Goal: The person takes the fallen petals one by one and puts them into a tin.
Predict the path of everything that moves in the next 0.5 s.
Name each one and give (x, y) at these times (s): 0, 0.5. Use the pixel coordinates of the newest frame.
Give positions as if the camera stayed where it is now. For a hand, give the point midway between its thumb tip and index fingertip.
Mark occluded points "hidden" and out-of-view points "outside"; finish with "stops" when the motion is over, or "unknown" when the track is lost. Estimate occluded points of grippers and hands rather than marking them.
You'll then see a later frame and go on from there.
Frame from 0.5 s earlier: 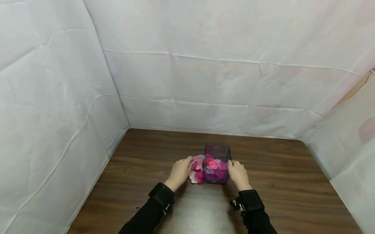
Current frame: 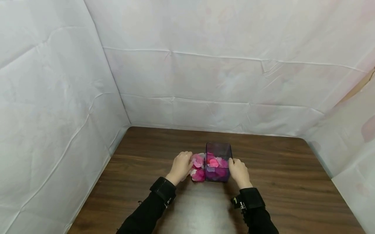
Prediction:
light pink petal: (192, 158) (212, 154)
left hand: (191, 162) (210, 156)

